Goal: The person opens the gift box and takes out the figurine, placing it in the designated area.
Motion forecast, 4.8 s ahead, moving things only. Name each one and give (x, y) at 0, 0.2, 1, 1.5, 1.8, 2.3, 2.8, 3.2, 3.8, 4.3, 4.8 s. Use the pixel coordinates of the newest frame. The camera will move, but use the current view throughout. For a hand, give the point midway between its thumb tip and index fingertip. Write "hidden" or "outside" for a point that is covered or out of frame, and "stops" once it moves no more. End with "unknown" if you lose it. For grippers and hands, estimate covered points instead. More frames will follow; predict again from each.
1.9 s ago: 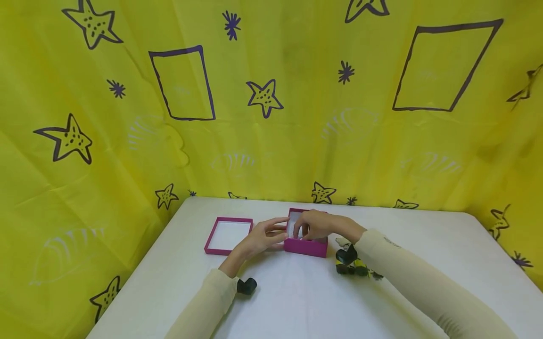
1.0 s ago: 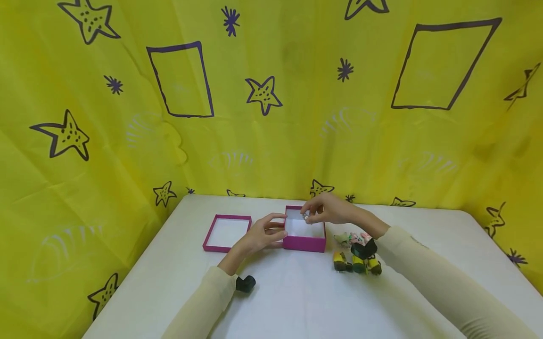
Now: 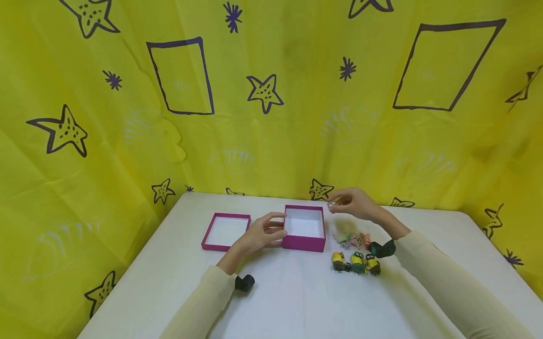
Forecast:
small grey-white figurine: (331, 204) (336, 206) (345, 219) (345, 222) stops
right hand: (333, 207) (338, 209) (347, 219) (346, 221) (346, 222) (347, 222) (350, 219) (348, 218) (340, 216) (324, 215) (309, 224)

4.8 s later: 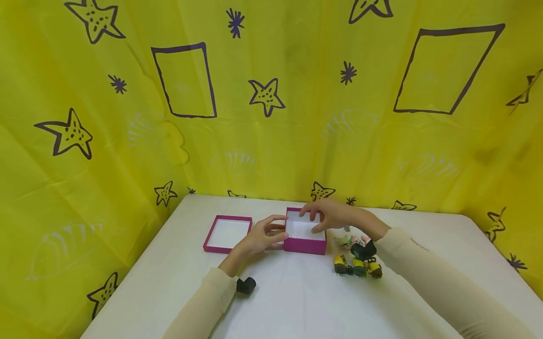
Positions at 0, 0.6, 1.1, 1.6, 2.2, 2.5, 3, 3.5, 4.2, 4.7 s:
right hand: (310, 226) (302, 240) (299, 239) (300, 241) (313, 242) (316, 241) (318, 242) (318, 241) (309, 229) (311, 221)

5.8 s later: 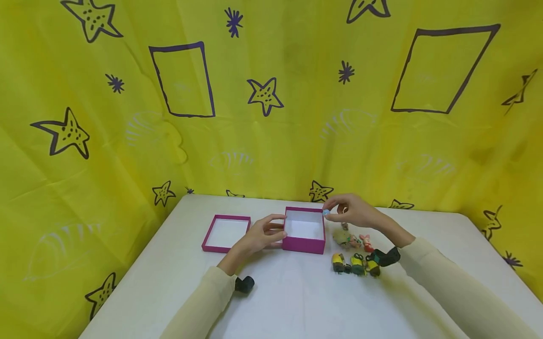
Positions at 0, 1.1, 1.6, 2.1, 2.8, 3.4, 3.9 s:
small light-blue figurine: (326, 213) (357, 218) (355, 223) (354, 226) stops
left hand: (290, 226) (290, 226) (290, 226) (290, 226) (290, 226) (284, 216) (268, 202)
right hand: (329, 216) (360, 221) (358, 225) (357, 227) (357, 228) (360, 225) (360, 220)

